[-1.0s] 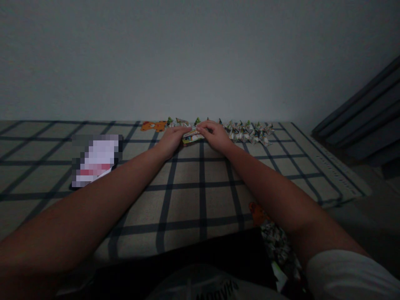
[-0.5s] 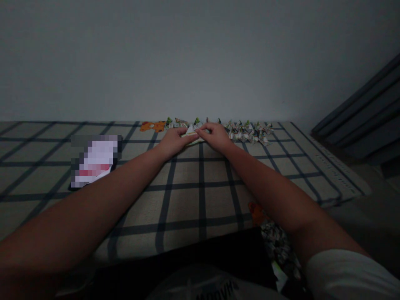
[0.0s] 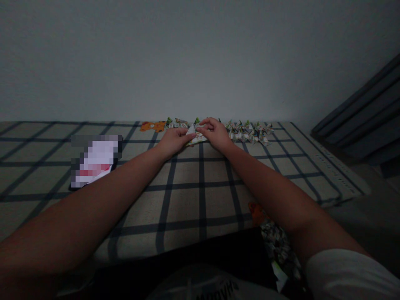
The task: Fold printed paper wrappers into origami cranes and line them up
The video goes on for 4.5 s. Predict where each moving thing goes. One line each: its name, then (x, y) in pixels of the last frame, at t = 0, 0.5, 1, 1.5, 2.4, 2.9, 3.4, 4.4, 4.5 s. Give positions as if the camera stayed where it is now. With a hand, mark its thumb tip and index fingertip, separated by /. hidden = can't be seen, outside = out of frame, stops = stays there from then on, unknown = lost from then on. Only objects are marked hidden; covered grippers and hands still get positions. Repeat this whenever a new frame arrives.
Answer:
folded printed paper wrapper: (196, 135) (197, 134) (195, 138) (195, 136) (195, 134) (196, 131) (196, 130) (191, 124) (191, 124)
left hand: (197, 135)/(194, 140) (195, 130)/(191, 139) (198, 136)/(193, 142) (196, 133)/(193, 141) (194, 130)/(190, 137) (195, 132)/(192, 137) (196, 131)/(194, 131) (193, 127)/(190, 128) (194, 128)/(191, 128)
right hand: (196, 127)/(199, 126) (195, 126)/(199, 133) (195, 130)/(202, 137) (194, 128)/(199, 134) stops

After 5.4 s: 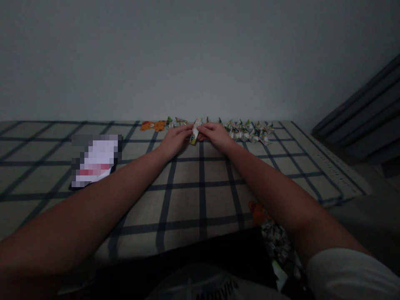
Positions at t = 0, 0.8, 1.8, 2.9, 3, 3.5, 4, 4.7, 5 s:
left hand: (196, 131)/(199, 130) (197, 131)/(197, 130) (199, 132)/(197, 134) (199, 134)/(200, 138) (200, 136)/(200, 140) (196, 131)/(196, 132) (193, 145)/(192, 129) (157, 139)/(142, 126) (175, 136)/(172, 124)
right hand: (194, 127)/(196, 133) (197, 120)/(204, 131) (194, 128)/(197, 130) (203, 113)/(202, 127) (199, 117)/(200, 129) (190, 127)/(200, 131) (196, 130)/(202, 132) stops

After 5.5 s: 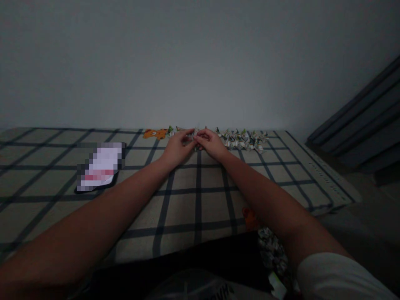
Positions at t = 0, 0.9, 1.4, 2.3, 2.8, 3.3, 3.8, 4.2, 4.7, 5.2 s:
folded printed paper wrapper: (195, 137) (191, 143) (192, 141) (188, 143) (190, 139) (191, 140) (191, 140) (194, 137) stops
left hand: (198, 141)/(196, 130) (188, 141)/(189, 130) (190, 139)/(188, 133) (187, 132)/(187, 135) (188, 132)/(188, 138) (190, 135)/(189, 140) (190, 136)/(188, 141) (191, 137)/(190, 139) (193, 139)/(191, 141) (195, 142)/(193, 146)

